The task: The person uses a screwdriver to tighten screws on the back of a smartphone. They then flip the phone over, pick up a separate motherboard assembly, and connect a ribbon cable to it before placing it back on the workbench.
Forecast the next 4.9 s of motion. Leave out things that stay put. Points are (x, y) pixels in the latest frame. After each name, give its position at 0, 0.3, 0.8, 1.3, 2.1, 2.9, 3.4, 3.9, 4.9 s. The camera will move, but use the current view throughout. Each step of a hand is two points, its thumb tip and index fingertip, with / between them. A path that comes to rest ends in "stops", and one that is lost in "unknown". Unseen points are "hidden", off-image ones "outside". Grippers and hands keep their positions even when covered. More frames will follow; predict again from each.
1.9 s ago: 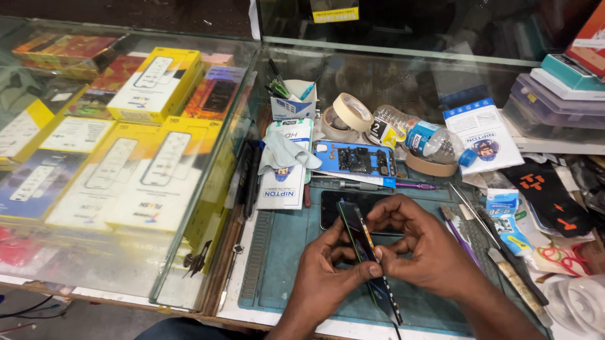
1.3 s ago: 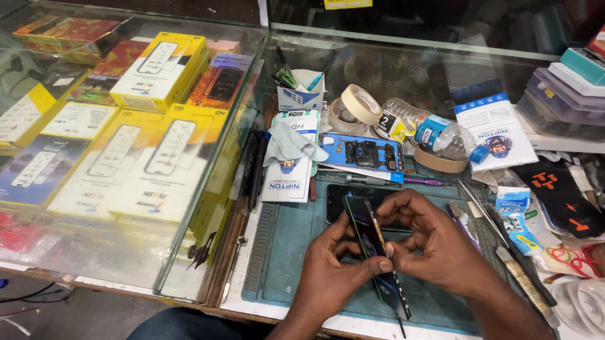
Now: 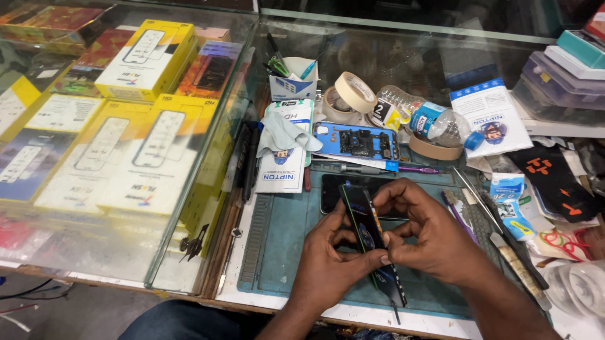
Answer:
opened smartphone with exposed battery and board: (372, 242) (372, 240) (372, 239) (373, 239) (371, 237) (370, 236) (368, 238) (362, 239) (340, 219)
left hand: (384, 254)/(361, 198) (386, 252)/(361, 197) (385, 252)/(361, 196) (386, 251)/(362, 198) (386, 251)/(363, 199) (386, 250)/(363, 201) (382, 250)/(357, 194) (368, 246)/(347, 195) (352, 241)/(317, 184)
right hand: (384, 243)/(378, 205) (384, 241)/(378, 204) (386, 244)/(378, 205) (387, 241)/(378, 205) (386, 237)/(379, 204) (384, 238)/(404, 227) (381, 232)/(400, 230) (379, 228)/(393, 226) (356, 271)/(351, 199)

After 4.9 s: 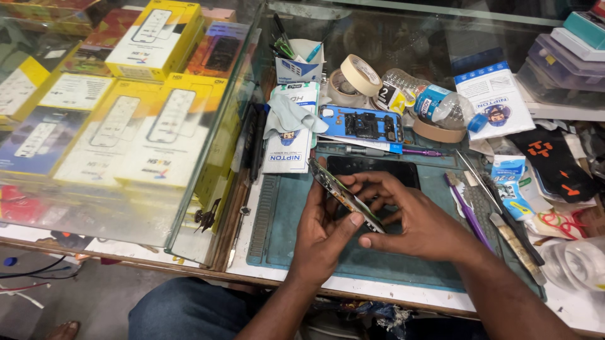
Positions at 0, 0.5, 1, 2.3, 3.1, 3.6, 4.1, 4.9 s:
opened smartphone with exposed battery and board: (347, 196) (357, 199) (361, 196) (368, 192) (370, 191) (378, 130) (363, 125) (366, 125)
left hand: (359, 217)/(325, 164) (365, 226)/(329, 163) (365, 223)/(352, 185) (356, 214)/(354, 203) (357, 213)/(355, 198) (357, 224)/(347, 180) (361, 225)/(366, 193) (366, 224)/(375, 213)
right hand: (362, 245)/(358, 179) (376, 237)/(370, 166) (382, 230)/(376, 169) (390, 233)/(381, 172) (388, 226)/(384, 170) (395, 160)/(397, 113) (375, 157)/(377, 108) (381, 159)/(381, 110)

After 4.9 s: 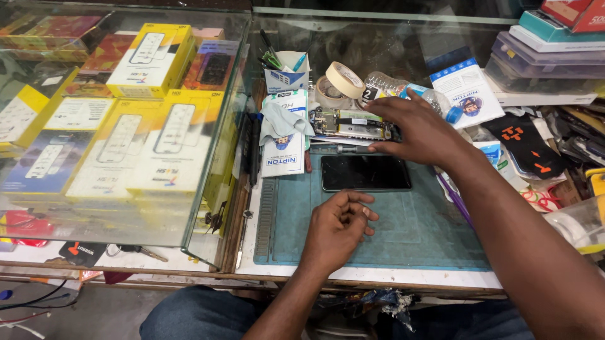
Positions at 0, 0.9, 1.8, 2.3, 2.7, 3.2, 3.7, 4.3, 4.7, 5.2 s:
green smartphone with black screen: (366, 173) (368, 173) (370, 183) (370, 181) (369, 190) (375, 194) (381, 201) (368, 194) (364, 194) (363, 192)
left hand: (363, 213)/(370, 202) (356, 206)/(336, 168) (372, 213)/(339, 172) (373, 209)/(341, 167) (337, 190)/(330, 167) (344, 196)/(344, 186) (346, 198)/(354, 190) (334, 192)/(331, 175) (322, 189)/(316, 167) (297, 179)/(321, 183)
right hand: (371, 151)/(367, 107) (384, 205)/(383, 155) (389, 216)/(382, 167) (385, 213)/(388, 166) (389, 205)/(389, 171) (397, 207)/(394, 196) (412, 229)/(384, 197) (398, 200)/(384, 166) (392, 225)/(371, 165) (390, 199)/(376, 180)

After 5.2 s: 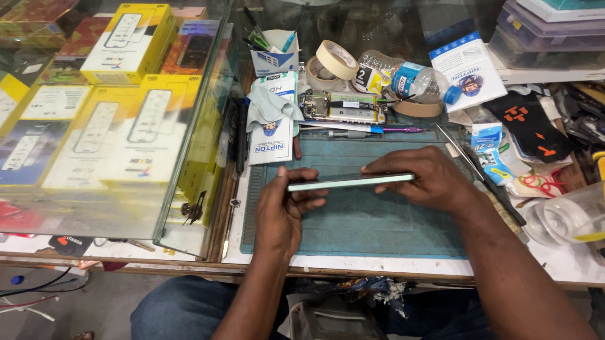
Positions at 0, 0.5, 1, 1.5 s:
green smartphone with black screen: (351, 182) (355, 179) (364, 182) (368, 175)
left hand: (281, 170)/(306, 174) (321, 183)/(320, 180) (323, 181)/(330, 192) (338, 188)/(334, 164)
right hand: (379, 189)/(363, 170) (383, 187)/(384, 174) (392, 179)/(390, 171) (390, 184)/(379, 165)

